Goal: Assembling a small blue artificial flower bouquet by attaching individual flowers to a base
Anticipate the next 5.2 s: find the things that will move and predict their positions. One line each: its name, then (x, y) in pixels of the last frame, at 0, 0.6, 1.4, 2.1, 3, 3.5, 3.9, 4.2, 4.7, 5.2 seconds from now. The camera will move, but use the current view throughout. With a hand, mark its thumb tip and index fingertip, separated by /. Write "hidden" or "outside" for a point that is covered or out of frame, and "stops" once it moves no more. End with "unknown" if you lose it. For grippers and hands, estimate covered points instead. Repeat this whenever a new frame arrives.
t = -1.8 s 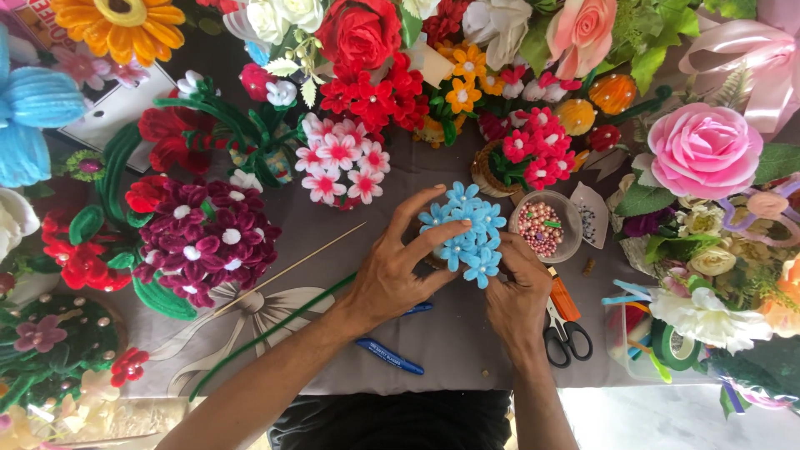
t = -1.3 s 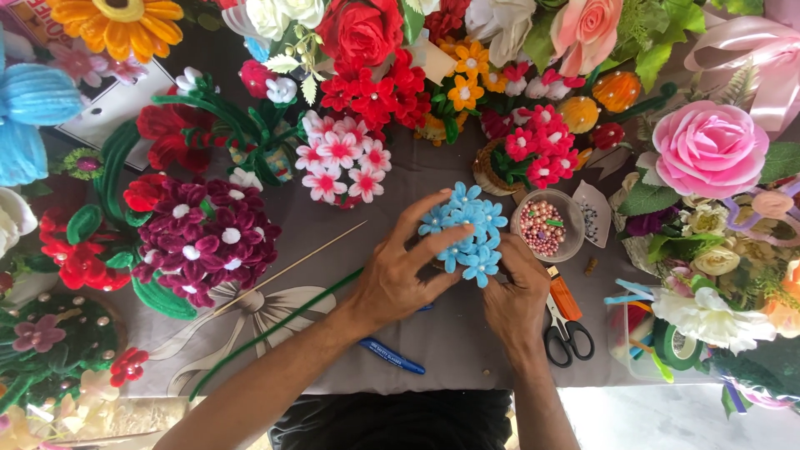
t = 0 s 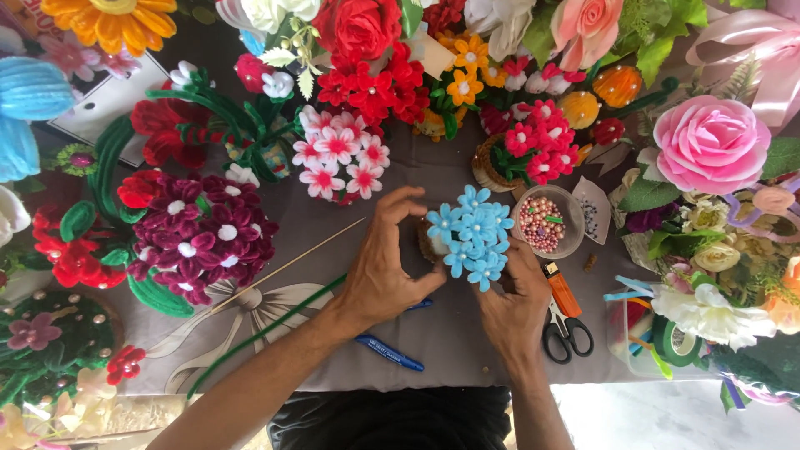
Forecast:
blue flower bouquet in small woven pot: (469, 236) (473, 226) (460, 220) (456, 216) (453, 216) (452, 217) (458, 217) (453, 213) stops
left hand: (440, 257)/(426, 205) (442, 274)/(435, 192) (453, 270)/(441, 205) (450, 266)/(436, 206) (447, 263)/(435, 203) (458, 266)/(435, 198) (460, 264)/(440, 199) stops
right hand: (471, 262)/(479, 245) (468, 245)/(473, 239) (459, 243)/(464, 244) (448, 238)/(454, 231) (450, 241)/(452, 232) (460, 249)/(462, 241) (460, 242)/(464, 226) (451, 239)/(454, 230) (452, 259)/(467, 256) (443, 252)/(450, 273)

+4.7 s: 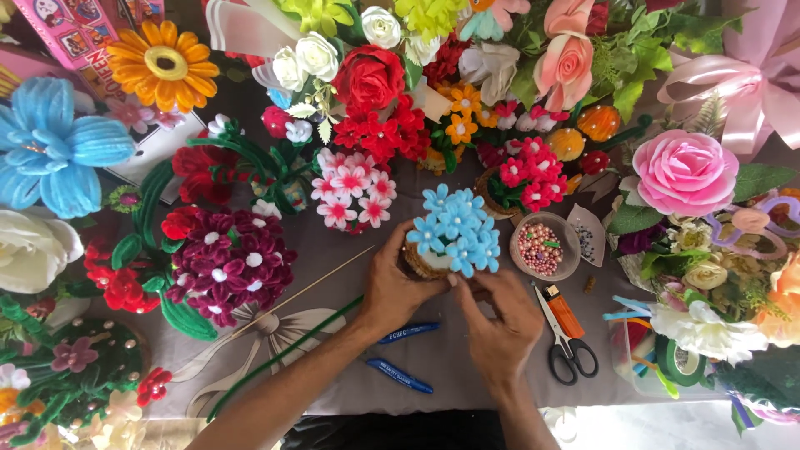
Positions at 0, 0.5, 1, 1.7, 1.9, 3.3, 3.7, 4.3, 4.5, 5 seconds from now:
blue flower bouquet in small woven pot: (450, 234) (451, 238) (453, 238) (440, 241) (444, 239) (446, 242) (446, 242) (447, 242) (447, 245) (445, 253)
left hand: (459, 279)/(435, 227) (457, 280)/(437, 228) (459, 283)/(438, 231) (457, 294)/(445, 244) (450, 301)/(437, 235) (446, 274)/(438, 257) (448, 269)/(437, 254) (450, 278)/(438, 261) (445, 270)/(443, 244) (441, 279)/(439, 257)
right hand: (453, 279)/(465, 276) (444, 273)/(451, 293) (451, 272)/(461, 308) (482, 277)/(490, 264) (481, 272)/(481, 266) (458, 263)/(457, 267) (459, 265)/(457, 266) (463, 267)/(461, 274) (458, 274)/(458, 275) (484, 273)/(496, 242)

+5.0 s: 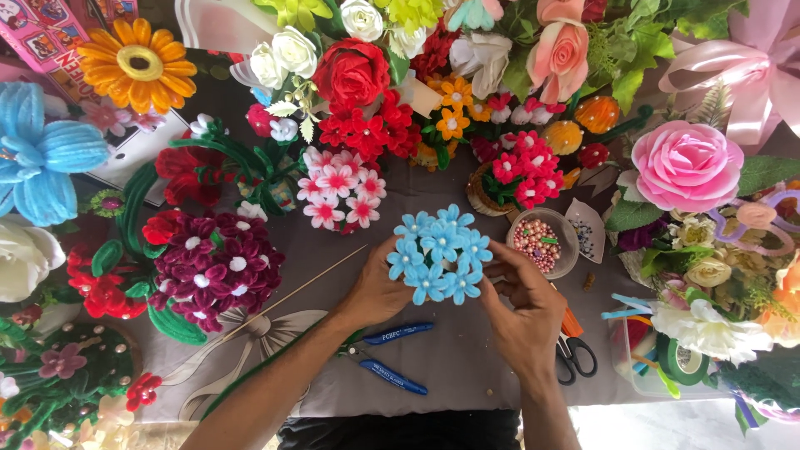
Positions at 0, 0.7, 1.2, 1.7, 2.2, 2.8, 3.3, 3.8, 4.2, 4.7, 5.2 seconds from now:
blue flower bouquet in small woven pot: (439, 254) (449, 248) (471, 238) (462, 264) (445, 234) (449, 226) stops
left hand: (435, 280)/(433, 257) (447, 292)/(439, 224) (447, 284)/(434, 229) (435, 313)/(439, 230) (444, 298)/(431, 213) (457, 280)/(438, 209) (453, 276)/(431, 213) stops
right hand: (477, 275)/(490, 242) (475, 273)/(476, 250) (446, 294)/(469, 255) (446, 316)/(461, 254) (463, 287)/(470, 226) (466, 265)/(469, 261) (460, 251)/(468, 242) (457, 251)/(468, 230) (461, 255)/(470, 239) (458, 253)/(466, 239) (468, 261)/(473, 262)

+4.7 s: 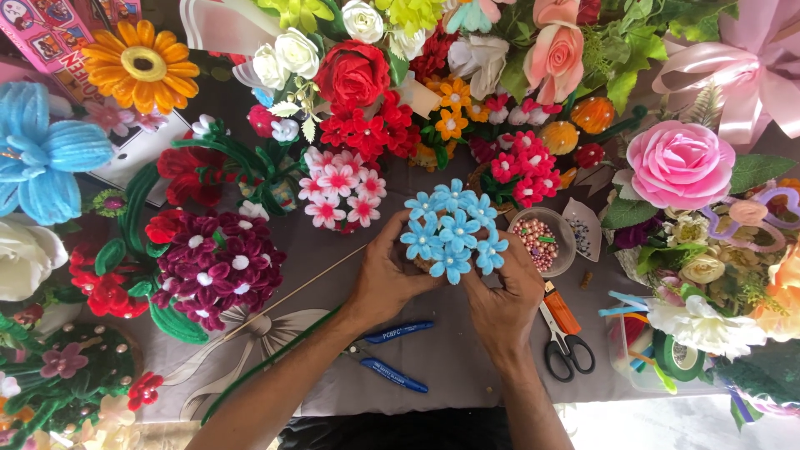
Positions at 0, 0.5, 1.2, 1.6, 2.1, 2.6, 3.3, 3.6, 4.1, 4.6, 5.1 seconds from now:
blue flower bouquet in small woven pot: (452, 231) (449, 227) (452, 231) (452, 233) (451, 236) (450, 232) (449, 232) (447, 231) (434, 228) (455, 245) (453, 243)
left hand: (451, 275)/(430, 216) (452, 275)/(430, 214) (450, 274)/(430, 216) (448, 273)/(426, 214) (442, 270)/(427, 222) (442, 267)/(418, 219) (441, 263)/(422, 222) (443, 265)/(423, 222) (455, 277)/(417, 210) (449, 286)/(434, 227) (438, 280)/(435, 242)
right hand: (457, 250)/(466, 236) (467, 258)/(472, 259) (450, 261)/(453, 256) (448, 261)/(452, 258) (430, 274)/(440, 275) (432, 264)/(441, 258) (436, 264)/(442, 260) (432, 263)/(439, 258) (449, 277)/(476, 263) (424, 275)/(454, 257) (431, 262)/(469, 244)

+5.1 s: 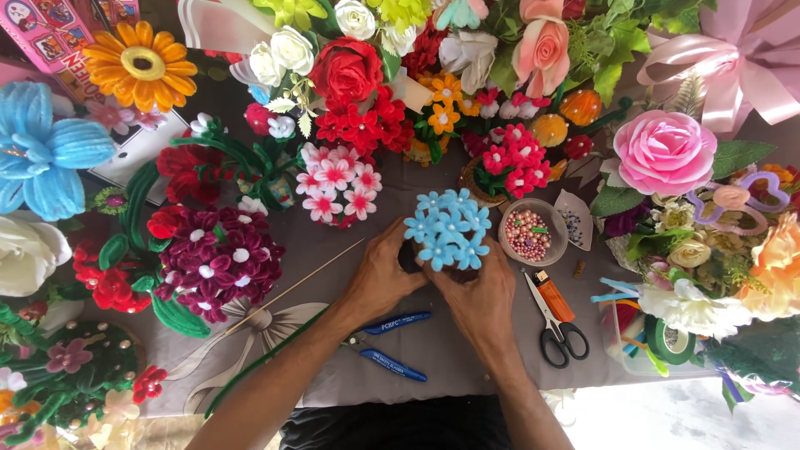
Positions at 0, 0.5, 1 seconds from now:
left hand: (435, 270)/(430, 233) (434, 273)/(443, 221) (440, 264)/(440, 232)

